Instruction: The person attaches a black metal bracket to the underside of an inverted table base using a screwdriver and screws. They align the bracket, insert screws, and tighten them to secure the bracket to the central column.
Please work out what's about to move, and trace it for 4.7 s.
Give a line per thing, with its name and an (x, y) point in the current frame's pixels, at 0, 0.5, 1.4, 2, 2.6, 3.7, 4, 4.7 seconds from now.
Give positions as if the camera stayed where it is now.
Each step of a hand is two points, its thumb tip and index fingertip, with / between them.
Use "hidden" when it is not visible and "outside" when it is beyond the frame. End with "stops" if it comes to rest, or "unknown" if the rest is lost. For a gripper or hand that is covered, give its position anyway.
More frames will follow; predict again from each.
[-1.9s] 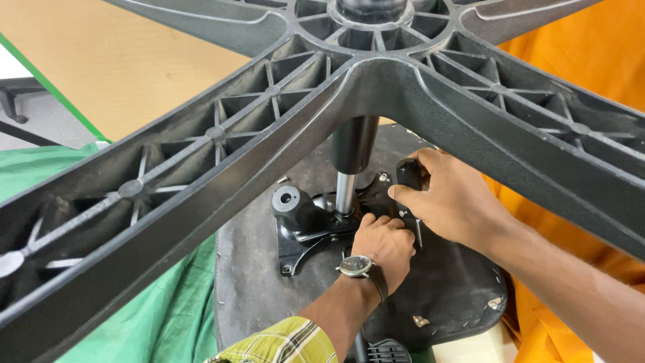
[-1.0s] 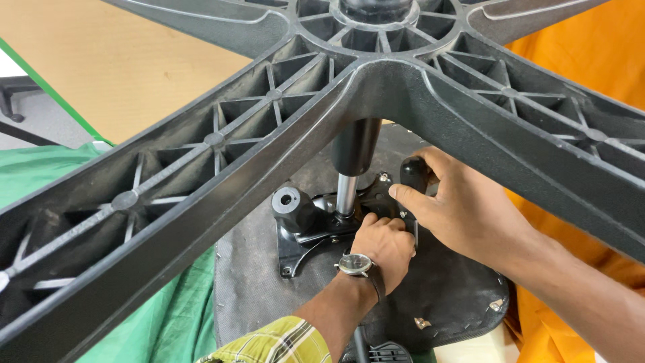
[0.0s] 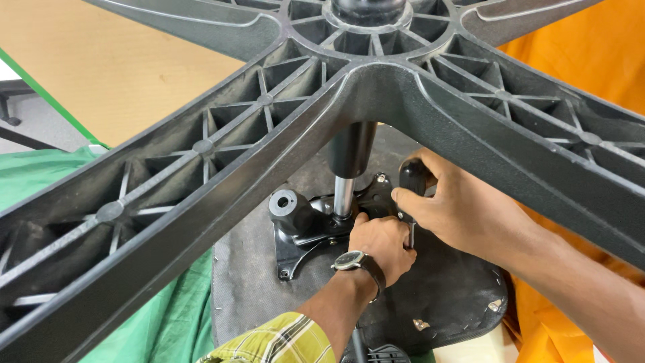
black-handled screwdriver: (412, 190) (417, 201) (431, 211) (431, 215) (430, 232) (425, 223) (427, 228) (440, 206)
left hand: (411, 253)/(401, 247) (410, 254)/(400, 256) (407, 251)/(401, 254) (414, 253)/(408, 248) (408, 264)/(402, 259) (406, 239)/(407, 241) (399, 245)/(405, 249) (399, 237)/(400, 234)
right hand: (394, 195)/(411, 169) (410, 211)/(412, 188) (431, 230)/(420, 220) (422, 212)/(435, 215) (437, 234)/(430, 219) (439, 233)/(432, 217) (431, 235)/(423, 223) (433, 210)/(442, 204)

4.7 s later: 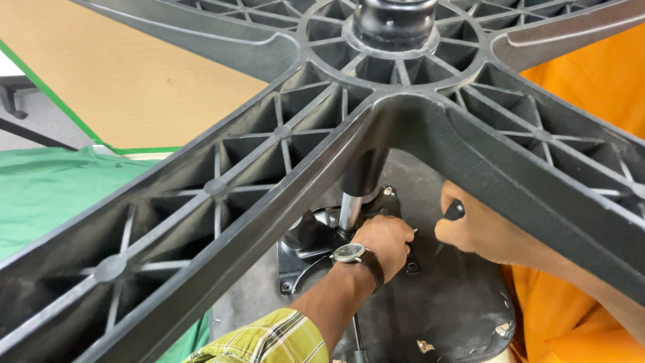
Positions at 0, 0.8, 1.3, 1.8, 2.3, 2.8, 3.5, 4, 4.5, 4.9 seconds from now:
black-handled screwdriver: (450, 219) (433, 237) (454, 261) (454, 265) (455, 268) (458, 271) stops
left hand: (406, 248)/(407, 244) (402, 250)/(410, 242) (414, 246)/(416, 240) (417, 247)/(417, 241) (418, 255)/(416, 250) (410, 258)/(410, 258) (411, 254)/(414, 250) (416, 254)/(416, 253) (413, 265)/(414, 263) (412, 259)/(414, 262)
right hand: (443, 223)/(453, 217) (406, 222)/(425, 206) (428, 244)/(433, 235) (432, 250)/(428, 244) (433, 252)/(432, 248) (430, 252)/(435, 249) (437, 258)/(437, 250) (433, 252)/(434, 247) stops

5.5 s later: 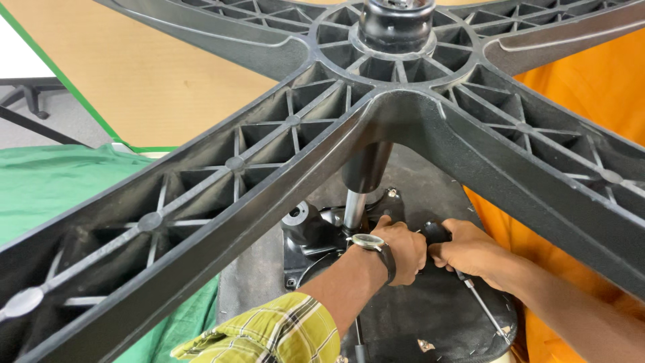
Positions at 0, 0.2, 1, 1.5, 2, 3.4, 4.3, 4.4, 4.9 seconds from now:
black-handled screwdriver: (460, 272) (459, 272) (452, 264) (441, 219) (449, 218) (451, 218) (455, 219) stops
left hand: (403, 272)/(414, 269) (405, 270)/(412, 272) (416, 267)/(414, 269) (410, 265)/(414, 266) (407, 266)/(408, 269) (422, 265)/(412, 257) (422, 263)/(418, 260) (419, 265)/(418, 263) (423, 263)/(415, 255)
right hand: (433, 255)/(438, 252) (435, 254)/(438, 250) (426, 242)/(434, 244) (430, 209)/(445, 217) (441, 207)/(458, 200) (447, 209)/(465, 207) (453, 210)/(474, 217) (454, 211)/(475, 220) (451, 208)/(469, 213)

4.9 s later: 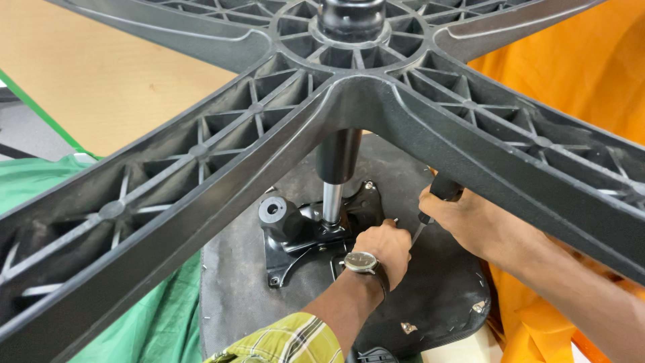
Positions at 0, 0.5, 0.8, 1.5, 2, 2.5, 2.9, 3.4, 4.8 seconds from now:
black-handled screwdriver: (430, 208) (432, 208) (433, 209) (426, 211) (426, 213) (420, 211) (425, 227) (422, 224) (425, 218)
left hand: (406, 254)/(397, 248) (409, 256)/(396, 251) (408, 257)/(400, 256) (406, 261)/(392, 255) (405, 263)/(395, 257) (403, 260)/(405, 252) (403, 262)/(399, 253) (403, 264)/(398, 258) (391, 247)/(388, 246)
right hand: (425, 198)/(442, 201) (422, 198)/(439, 204) (424, 197)/(438, 204) (421, 200)/(439, 201) (418, 205)/(431, 205) (410, 209)/(428, 188) (420, 210)/(438, 223) (415, 218)/(434, 221) (431, 219)/(447, 209)

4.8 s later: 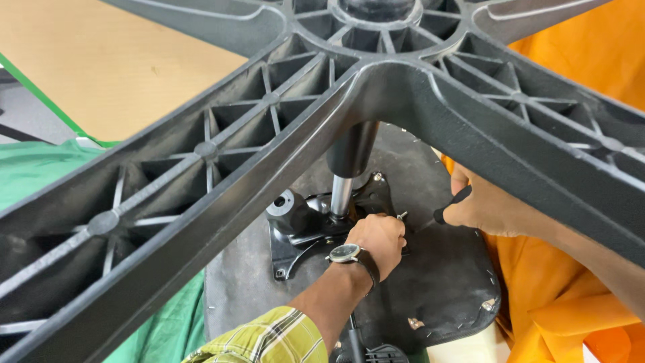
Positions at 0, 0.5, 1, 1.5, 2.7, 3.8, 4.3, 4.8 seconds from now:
black-handled screwdriver: (443, 212) (442, 209) (441, 207) (447, 213) (452, 215) stops
left hand: (403, 240)/(400, 239) (398, 253)/(395, 243) (400, 243)/(401, 238) (402, 253)/(402, 246) (418, 252)/(405, 246) (410, 250)/(413, 244) (419, 248)/(408, 237) (411, 254)/(415, 245)
right hand: (450, 214)/(467, 203) (447, 207)/(461, 195) (445, 207)/(458, 193) (451, 213)/(462, 197) (453, 215)/(466, 201) (453, 216)/(469, 201) (453, 216)/(474, 208) (455, 216)/(474, 206)

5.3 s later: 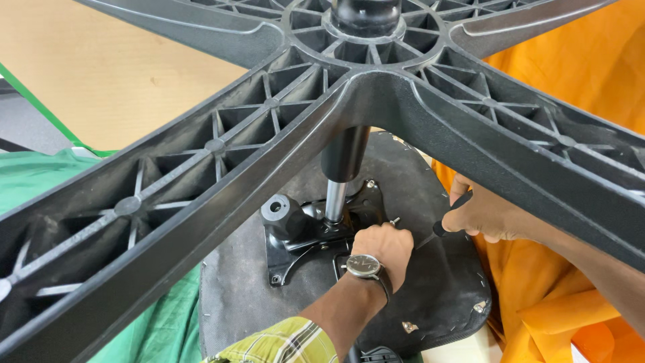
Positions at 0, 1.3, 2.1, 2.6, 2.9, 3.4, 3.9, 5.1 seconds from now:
left hand: (394, 252)/(397, 249) (403, 251)/(404, 250) (406, 254)/(394, 251) (408, 258)/(410, 249) (395, 262)/(399, 255) (403, 260)/(405, 252) stops
right hand: (444, 221)/(457, 209) (444, 223)/(457, 210) (443, 222)/(458, 212) (442, 221)/(457, 212) (442, 221)/(457, 211) (437, 217)/(453, 209) (429, 223)/(447, 204) (394, 225)/(390, 188)

